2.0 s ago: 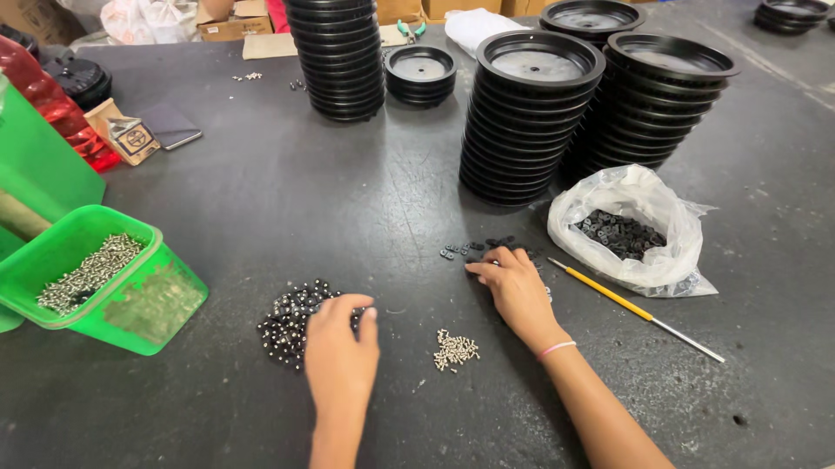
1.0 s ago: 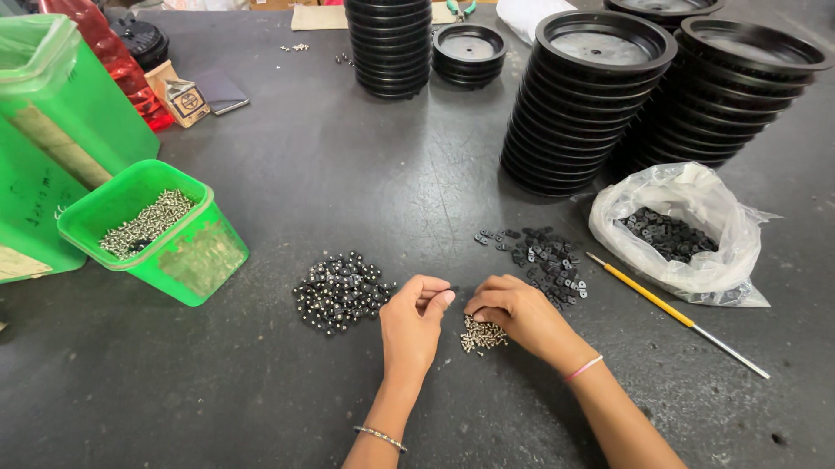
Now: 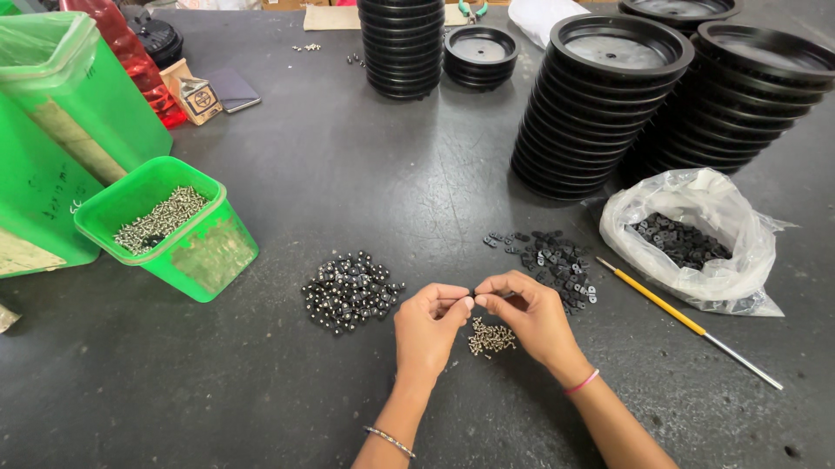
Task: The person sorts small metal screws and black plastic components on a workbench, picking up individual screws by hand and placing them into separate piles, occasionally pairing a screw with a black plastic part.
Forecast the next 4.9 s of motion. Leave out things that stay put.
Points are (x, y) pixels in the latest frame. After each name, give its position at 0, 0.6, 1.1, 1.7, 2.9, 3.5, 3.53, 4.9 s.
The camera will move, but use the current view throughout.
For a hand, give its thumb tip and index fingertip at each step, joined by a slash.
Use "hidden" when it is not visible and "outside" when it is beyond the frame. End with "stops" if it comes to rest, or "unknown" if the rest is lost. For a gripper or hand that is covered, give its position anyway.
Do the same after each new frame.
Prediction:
small black plastic part: (472, 293) (477, 291) (442, 275) (458, 281) (467, 287) (425, 270) (404, 265) hidden
left hand: (469, 301)/(466, 293) (473, 298)/(472, 291) (444, 281)/(444, 275) (456, 289)/(452, 279) (463, 294)/(462, 289) (417, 279)/(414, 271) (401, 278)/(397, 271) (437, 294)/(438, 285)
right hand: (483, 301)/(482, 293) (486, 295)/(482, 287) (477, 320)/(471, 309) (488, 288)/(481, 279) (478, 291)/(473, 280) (504, 272)/(500, 259) (518, 265)/(514, 253) (457, 316)/(451, 307)

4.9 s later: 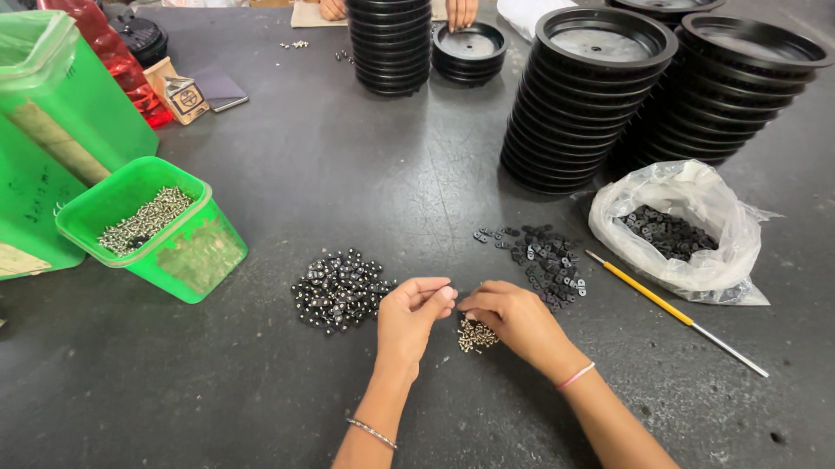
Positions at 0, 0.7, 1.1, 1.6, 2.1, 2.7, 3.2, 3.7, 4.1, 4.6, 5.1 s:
small black plastic part: (451, 285) (454, 286) (457, 286) (464, 289) (469, 285) (446, 278) (464, 282) (465, 287) (468, 288) (385, 261) hidden
left hand: (448, 291)/(449, 282) (449, 293)/(449, 282) (453, 294)/(450, 285) (457, 297)/(458, 290) (464, 293)/(464, 284) (445, 287)/(448, 272) (460, 289)/(459, 282) (460, 295)/(461, 287) (462, 295)/(463, 289) (373, 269)/(371, 259) (374, 274)/(367, 261)
right hand: (471, 314)/(464, 305) (476, 289)/(471, 276) (470, 295)/(468, 286) (474, 297)/(470, 281) (479, 294)/(473, 283) (477, 302)/(474, 292) (479, 289)/(477, 280) (476, 293)/(476, 284) (479, 295)/(475, 283) (544, 245)/(541, 237) (529, 267)/(535, 262)

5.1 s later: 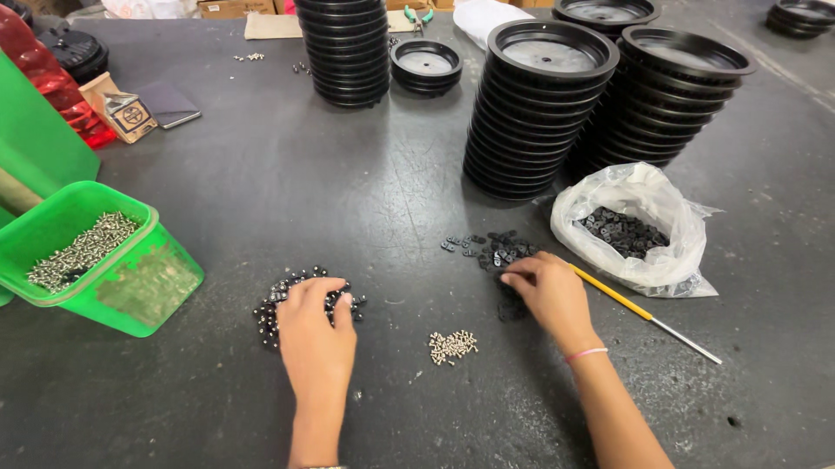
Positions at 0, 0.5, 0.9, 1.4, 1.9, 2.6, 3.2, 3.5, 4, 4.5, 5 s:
small black plastic part: hidden (482, 284) (432, 311) (413, 295) (421, 298) (423, 295) (430, 300) (434, 302) (434, 297) (401, 285) (426, 294)
left hand: (345, 298)/(337, 285) (387, 307)/(382, 295) (429, 317)/(422, 300) (407, 302)/(406, 295) (417, 306)/(417, 296) (419, 303)/(419, 297) (426, 308)/(424, 304) (430, 311)/(427, 306) (430, 305)/(428, 297) (401, 292)/(403, 281) (424, 305)/(423, 296)
right hand: (504, 278)/(510, 273) (486, 288)/(491, 283) (447, 316)/(443, 304) (437, 329)/(434, 323) (446, 305)/(446, 301) (442, 302)/(437, 294) (440, 304)/(440, 300) (444, 303)/(440, 294) (445, 307)/(441, 300) (428, 335)/(426, 329) (445, 298)/(444, 292)

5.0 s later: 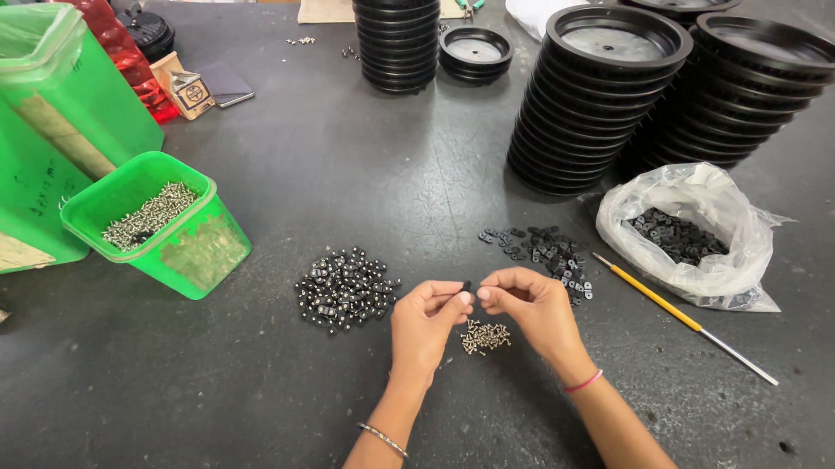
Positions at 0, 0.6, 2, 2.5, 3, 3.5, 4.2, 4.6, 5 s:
small black plastic part: (467, 285) (472, 290) (479, 297) (475, 295) hidden hidden hidden hidden hidden
small black plastic part: hidden hidden hidden hidden hidden (544, 256) (472, 295) (444, 285) (447, 284)
left hand: (465, 296)/(463, 287) (471, 300)/(469, 291) (475, 305)/(474, 300) (468, 298)/(466, 292) (373, 278)/(367, 267) (413, 286)/(407, 277) (463, 307)/(460, 289) (438, 287)/(443, 278) (440, 288)/(447, 278)
right hand: (486, 291)/(485, 285) (484, 294)/(479, 284) (486, 299)/(484, 293) (486, 291)/(483, 284) (564, 309)/(583, 266) (536, 267)/(549, 252) (483, 303)/(482, 294) (476, 321)/(470, 312) (474, 318)/(469, 314)

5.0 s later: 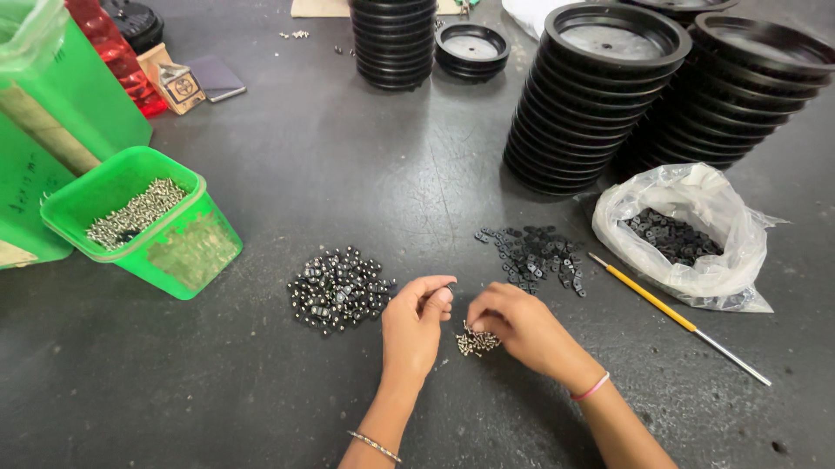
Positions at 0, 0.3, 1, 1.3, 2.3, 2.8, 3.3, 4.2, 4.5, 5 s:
small black plastic part: (451, 287) (461, 289) (464, 288) (467, 289) (473, 295) (440, 280) (451, 281) (468, 294) (472, 299) hidden
left hand: (444, 291)/(451, 280) (458, 295)/(458, 285) (459, 295)/(458, 288) (461, 296)/(460, 291) (468, 300)/(467, 293) (433, 283)/(431, 279) (452, 291)/(451, 279) (465, 304)/(464, 296) (468, 307)/(467, 300) (344, 282)/(340, 268)
right hand: (479, 322)/(475, 318) (490, 293)/(492, 289) (486, 291)/(479, 282) (481, 293)/(476, 287) (484, 297)/(476, 287) (463, 325)/(466, 311) (465, 318)/(467, 311) (479, 298)/(477, 287) (478, 301)/(474, 291) (532, 277)/(529, 264)

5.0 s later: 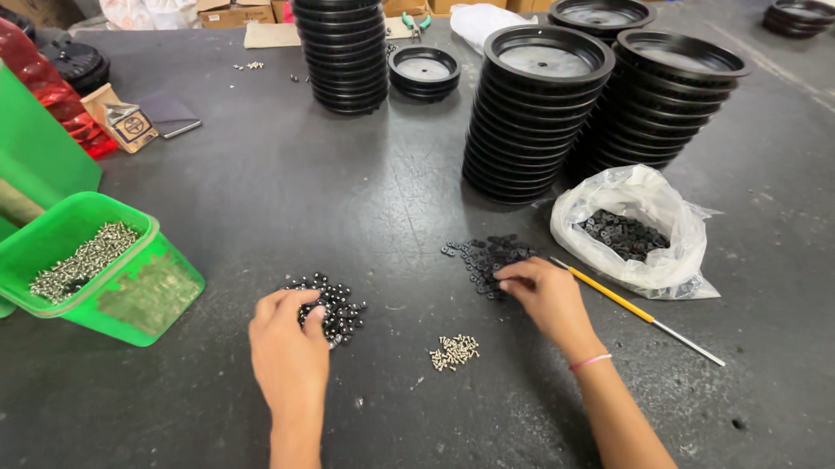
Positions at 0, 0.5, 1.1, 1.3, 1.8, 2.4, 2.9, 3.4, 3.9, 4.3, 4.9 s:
small black plastic part: hidden hidden hidden (495, 279) (471, 309) (437, 304) (450, 309) (453, 311) (462, 306) (426, 297) (448, 308)
left hand: (318, 312)/(312, 298) (423, 327)/(418, 315) (470, 351)/(456, 325) (472, 321)/(464, 304) (459, 319)/(456, 309) (435, 314)/(435, 304) (446, 317)/(443, 309) (448, 320)/(446, 312) (456, 318)/(455, 308) (427, 307)/(428, 297) (448, 317)/(445, 312)
right hand: (505, 287)/(501, 275) (483, 295)/(482, 290) (489, 287)/(488, 283) (502, 284)/(499, 277) (495, 313)/(491, 301) (491, 324)/(486, 320) (463, 315)/(463, 306) (462, 315)/(465, 308) (473, 311)/(469, 304) (482, 323)/(475, 314) (462, 311)/(460, 304)

